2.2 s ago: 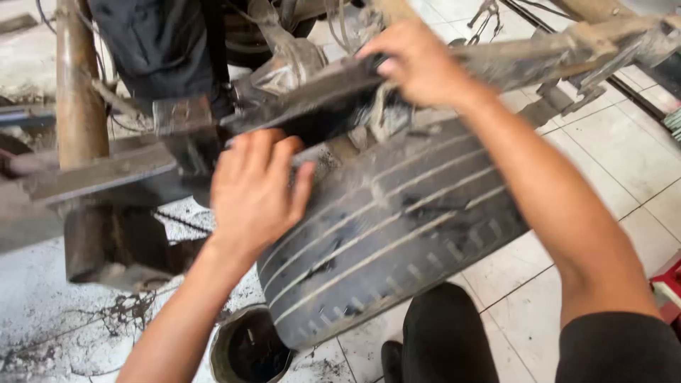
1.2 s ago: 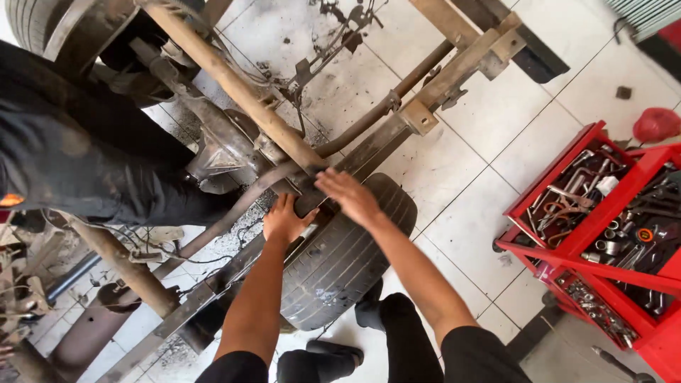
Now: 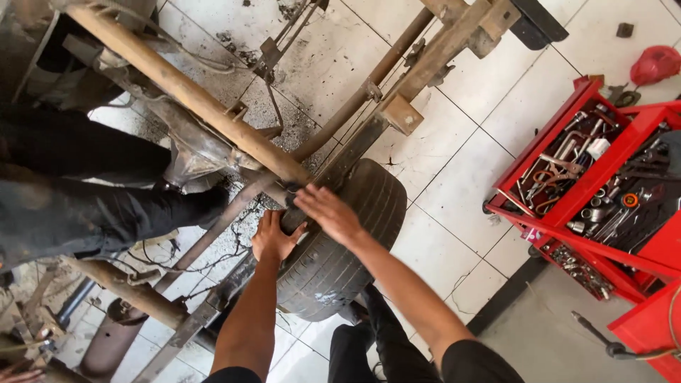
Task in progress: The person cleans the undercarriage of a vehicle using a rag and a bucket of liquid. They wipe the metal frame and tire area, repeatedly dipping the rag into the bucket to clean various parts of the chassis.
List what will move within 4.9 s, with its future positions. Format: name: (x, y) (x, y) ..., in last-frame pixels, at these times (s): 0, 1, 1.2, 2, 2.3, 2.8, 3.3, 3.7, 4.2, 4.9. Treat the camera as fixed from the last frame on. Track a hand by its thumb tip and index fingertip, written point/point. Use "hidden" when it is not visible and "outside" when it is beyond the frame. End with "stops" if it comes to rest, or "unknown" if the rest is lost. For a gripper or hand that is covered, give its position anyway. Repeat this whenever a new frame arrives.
small black rag: (295, 199) (341, 138) (352, 125) (352, 146) (317, 194) (321, 183) (343, 164) (358, 143) (366, 152) (327, 198)
left hand: (306, 227)/(279, 213) (312, 213)/(289, 199) (310, 214)/(286, 202) (309, 218)/(286, 203) (305, 228)/(288, 209) (301, 221)/(284, 204) (307, 220)/(284, 205) (307, 219)/(284, 205) (311, 216)/(291, 199) (296, 212)/(290, 201)
right hand: (313, 206)/(305, 184) (358, 156)/(342, 133) (370, 122)/(369, 132) (341, 148)/(351, 155) (319, 193)/(325, 211) (312, 189)/(336, 171) (339, 151)/(369, 144) (345, 132)/(379, 133) (359, 141)/(376, 156) (326, 190)/(339, 180)

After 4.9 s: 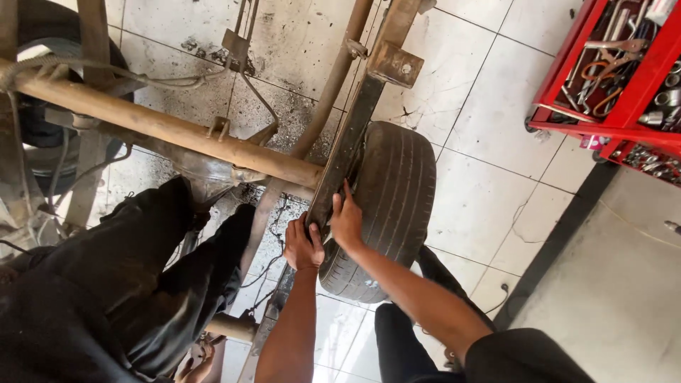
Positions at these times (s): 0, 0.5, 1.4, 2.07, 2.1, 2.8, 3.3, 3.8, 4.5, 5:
small black rag: (339, 199) (339, 189) (345, 219) hidden hidden hidden hidden hidden (360, 200) (345, 152)
small dirty bucket: hidden hidden (339, 219) (353, 214) (354, 213) (387, 186) (372, 183) stops
left hand: (313, 221)/(304, 210) (314, 188)/(308, 180) (327, 126)/(309, 124) (334, 126)/(314, 120) (334, 126)/(314, 120) (316, 129)/(299, 128) (315, 128)/(299, 130) (313, 127)/(295, 126) (312, 133)/(294, 134) (295, 138)/(284, 138)
right hand: (336, 192)/(347, 177) (340, 192)/(338, 178) (340, 221)/(342, 218) (339, 208)/(337, 204) (339, 208)/(338, 204) (364, 195)/(368, 183) (354, 208)/(355, 205) (356, 203)/(359, 204) (358, 203)/(360, 195) (342, 154)/(345, 143)

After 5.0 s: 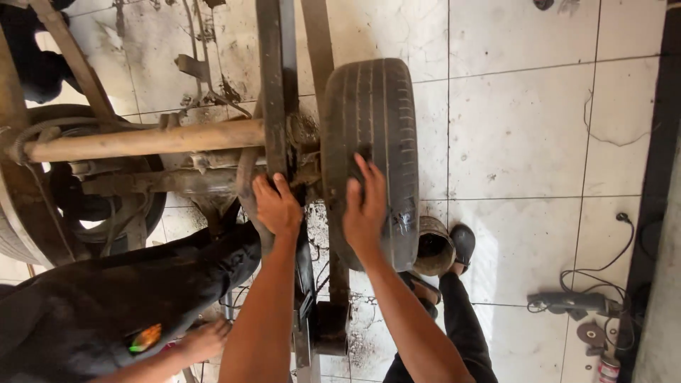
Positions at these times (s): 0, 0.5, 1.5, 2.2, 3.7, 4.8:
small black rag: (359, 177) (304, 177) (416, 249) hidden (288, 140) (300, 147)
left hand: (276, 171)/(266, 174) (278, 166)/(272, 167) (267, 170)/(264, 172) (266, 174)/(255, 173) (267, 143)/(263, 147) (272, 145)/(266, 149)
right hand: (352, 181)/(357, 158) (305, 182)/(301, 151) (405, 252)/(408, 234) (461, 223)/(452, 234) (282, 137)/(294, 122) (306, 145)/(299, 123)

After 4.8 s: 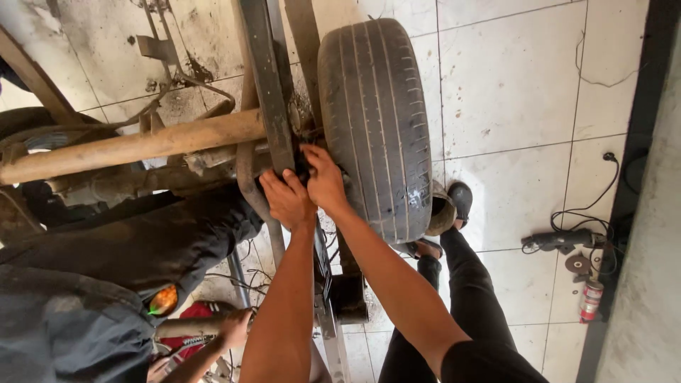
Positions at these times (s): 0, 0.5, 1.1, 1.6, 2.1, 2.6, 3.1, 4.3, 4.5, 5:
small black rag: (305, 162) (301, 160) (300, 147) (316, 151) (303, 139) (307, 143) (304, 138) (306, 161) (305, 148) (310, 154)
right hand: (311, 160)/(304, 139) (311, 169)/(302, 142) (304, 154)/(304, 135) (306, 147)/(320, 137) (305, 137)/(310, 117) (309, 144)/(310, 123) (308, 135)/(309, 114) (312, 160)/(307, 140) (308, 144)/(308, 126) (302, 158)/(304, 142)

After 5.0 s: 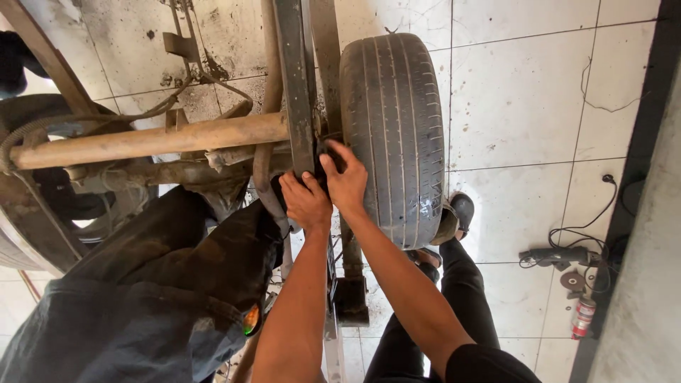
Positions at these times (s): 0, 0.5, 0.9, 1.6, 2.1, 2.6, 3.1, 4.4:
small black rag: (330, 157) (318, 144) (315, 157) (313, 144) (314, 151) (318, 167) (318, 163) (323, 163)
left hand: (306, 171)/(294, 172) (302, 171)/(294, 173) (301, 168)/(294, 175) (299, 168)/(290, 171) (297, 166)/(287, 167) (299, 165)/(289, 167) (302, 161)/(287, 156) (295, 150)/(285, 140)
right hand: (323, 161)/(324, 145) (322, 142)/(320, 135) (317, 157)/(310, 134) (322, 150)/(316, 127) (326, 153)/(316, 129) (311, 168)/(316, 144) (311, 169)/(321, 133) (328, 169)/(332, 148)

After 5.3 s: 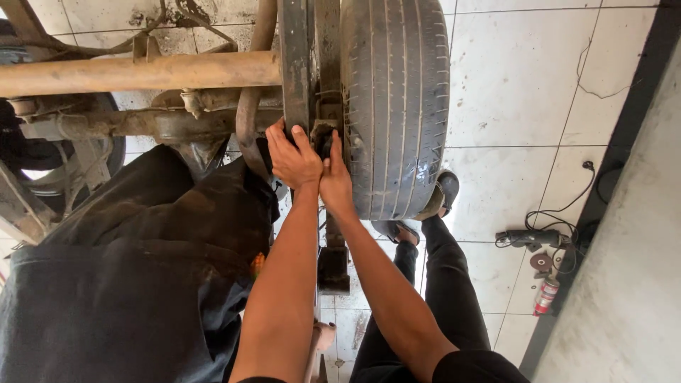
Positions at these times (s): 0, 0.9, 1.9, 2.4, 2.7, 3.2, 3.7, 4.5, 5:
small black rag: (325, 144) (332, 139) (344, 151) (345, 160) (346, 159) (342, 160) (343, 195) (457, 214) (455, 192)
left hand: (296, 123)/(284, 116) (306, 130)/(292, 122) (315, 162)/(301, 152) (318, 165)/(304, 154) (314, 164)/(303, 153) (313, 166)/(303, 155) (308, 170)/(301, 159) (296, 163)/(271, 156) (249, 171)/(249, 166)
right hand: (327, 153)/(336, 129) (336, 140)/(346, 129) (355, 163)/(359, 164) (355, 175)/(353, 171) (356, 175)/(350, 167) (349, 176)/(351, 177) (369, 209)/(337, 190) (449, 212)/(453, 211) (455, 199)/(454, 186)

